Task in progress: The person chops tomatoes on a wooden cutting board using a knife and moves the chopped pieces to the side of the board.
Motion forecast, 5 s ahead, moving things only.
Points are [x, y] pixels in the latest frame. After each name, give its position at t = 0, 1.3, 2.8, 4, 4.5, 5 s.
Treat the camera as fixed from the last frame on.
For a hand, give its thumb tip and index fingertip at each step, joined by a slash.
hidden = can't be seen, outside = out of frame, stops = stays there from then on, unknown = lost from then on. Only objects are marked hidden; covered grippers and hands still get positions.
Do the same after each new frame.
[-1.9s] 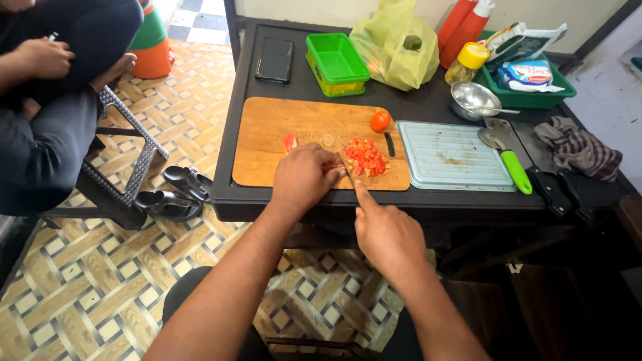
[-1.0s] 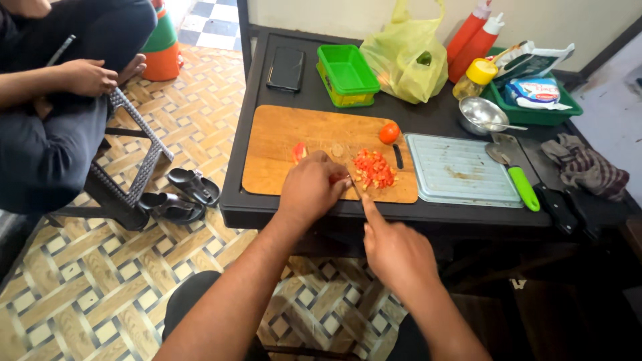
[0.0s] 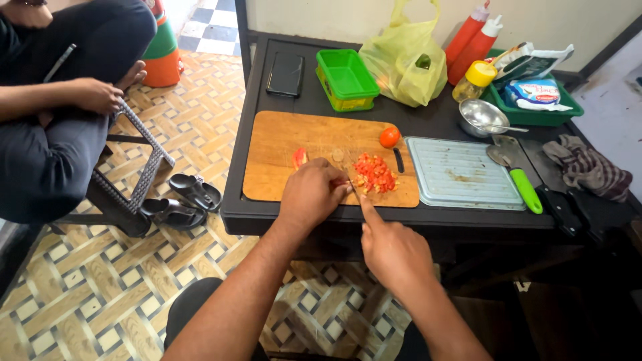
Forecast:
black-handled knife: [357, 195] [372, 203] [357, 195] [354, 197] [373, 202] [362, 207]
right hand: [367, 232]/[366, 198] [386, 246]/[383, 210] [371, 237]/[367, 201] [364, 234]/[362, 198] [388, 244]/[383, 206] [375, 244]/[370, 207]

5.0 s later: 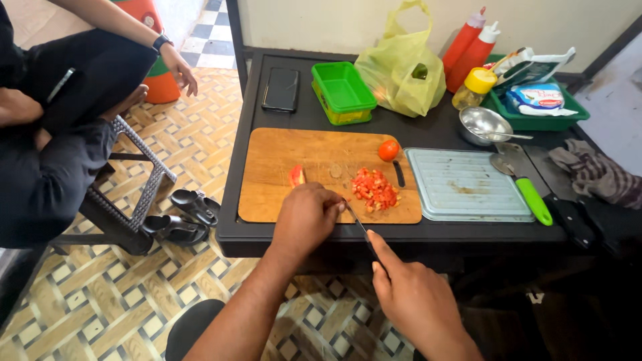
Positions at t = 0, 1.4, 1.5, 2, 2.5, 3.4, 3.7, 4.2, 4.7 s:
black-handled knife: [362, 229] [351, 212] [356, 223] [357, 219] [423, 203] [397, 168] [388, 174] [388, 177] [363, 219]
tomato wedge: [297, 175] [297, 175] [297, 175] [298, 178] [299, 181] [299, 175] [323, 187] [329, 195] [334, 198]
left hand: [341, 206]/[339, 204] [339, 206]/[338, 204] [339, 206]/[336, 204] [317, 183]/[324, 175] [287, 174]/[295, 165] [317, 189]/[300, 148] [336, 211]/[319, 163] [341, 214]/[322, 184] [341, 217]/[326, 191]
right hand: [376, 268]/[370, 228] [365, 258]/[361, 219] [370, 268]/[366, 228] [375, 260]/[373, 224] [448, 234]/[443, 223] [410, 193]/[409, 187] [404, 195]/[405, 190] [405, 198]/[408, 193] [375, 240]/[381, 227]

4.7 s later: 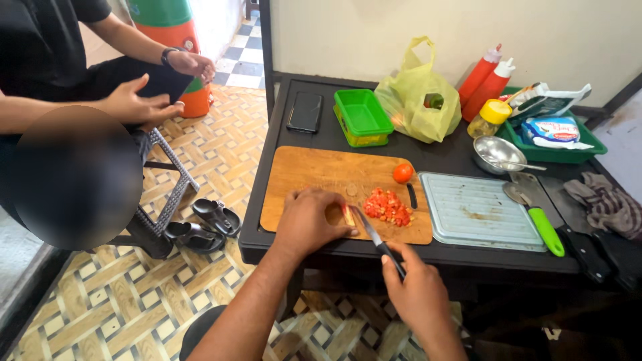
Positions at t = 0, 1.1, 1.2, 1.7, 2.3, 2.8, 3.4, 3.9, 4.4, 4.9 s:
black-handled knife: [375, 238] [355, 221] [352, 217] [377, 259] [386, 249] [373, 241] [366, 233] [363, 239] stops
left hand: [354, 234]/[341, 209] [352, 229]/[342, 210] [352, 229]/[342, 210] [352, 230]/[342, 208] [341, 218]/[346, 208] [346, 234]/[345, 197] stops
right hand: [387, 258]/[393, 246] [365, 253]/[367, 230] [360, 245]/[361, 222] [392, 300]/[388, 264] [396, 282]/[400, 255] [383, 270]/[386, 242] [370, 265]/[378, 232] [366, 267]/[372, 238] [363, 260]/[368, 232] [366, 265]/[370, 235]

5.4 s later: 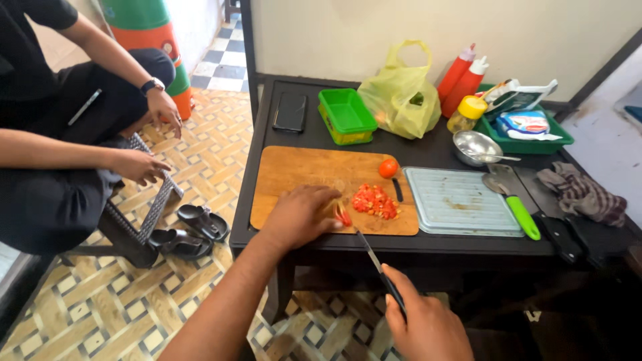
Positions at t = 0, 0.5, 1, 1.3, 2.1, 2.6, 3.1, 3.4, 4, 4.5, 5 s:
black-handled knife: [376, 262] [372, 252] [358, 234] [363, 235] [366, 240] [360, 234] [362, 245] [367, 224] [372, 227] [360, 232] [349, 220]
left hand: [338, 223]/[337, 196] [338, 221]/[338, 214] [343, 218]/[336, 211] [342, 217]/[337, 211] [343, 216]/[337, 207] [340, 214]/[338, 209] [340, 214]/[336, 208] [339, 212]/[333, 209] [340, 216]/[333, 206] [340, 214]/[337, 210] [339, 216]/[335, 211]
right hand: [389, 300]/[387, 259] [378, 281]/[382, 252] [364, 269]/[367, 240] [371, 269]/[372, 237] [376, 277]/[376, 242] [368, 268]/[369, 235] [375, 286]/[374, 247] [373, 255]/[375, 224] [378, 255]/[385, 227] [371, 267]/[375, 234] [359, 256]/[360, 227]

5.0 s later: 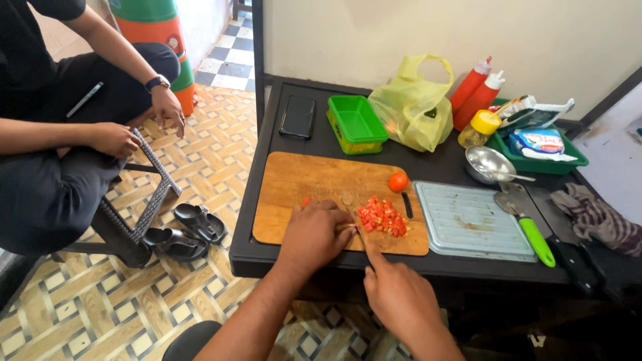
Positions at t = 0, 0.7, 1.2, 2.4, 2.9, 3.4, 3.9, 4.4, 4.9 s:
black-handled knife: [361, 236] [371, 251] [368, 246] [364, 244] [368, 248] [367, 249] [367, 254] [368, 251] [360, 246]
right hand: [371, 275]/[372, 243] [381, 286]/[387, 251] [379, 288]/[379, 249] [373, 283]/[372, 246] [382, 294]/[380, 255] [377, 289]/[375, 249] [378, 300]/[375, 261] [377, 290]/[378, 253] [372, 293]/[370, 255]

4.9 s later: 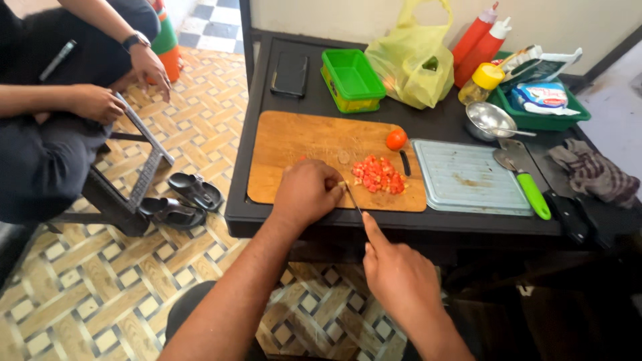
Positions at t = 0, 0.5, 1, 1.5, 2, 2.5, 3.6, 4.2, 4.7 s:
black-handled knife: [356, 206] [363, 212] [352, 200] [369, 203] [355, 206] [368, 214] [372, 209] [393, 206] [380, 198]
small tomato slice: [302, 157] [302, 157] [302, 157] [302, 157] [302, 157] [302, 157] hidden [299, 162] [306, 175]
left hand: [341, 190]/[336, 185] [343, 192]/[336, 188] [341, 192]/[337, 187] [342, 192]/[336, 185] [342, 189]/[338, 185] [345, 191]/[336, 188] [329, 183]/[341, 171] [303, 167]/[305, 152] [311, 188]/[303, 163]
right hand: [368, 250]/[366, 214] [374, 249]/[375, 214] [360, 233]/[361, 202] [380, 243]/[381, 208] [363, 242]/[363, 208] [385, 251]/[380, 219] [386, 242]/[384, 209] [409, 227]/[405, 204] [390, 221]/[391, 199]

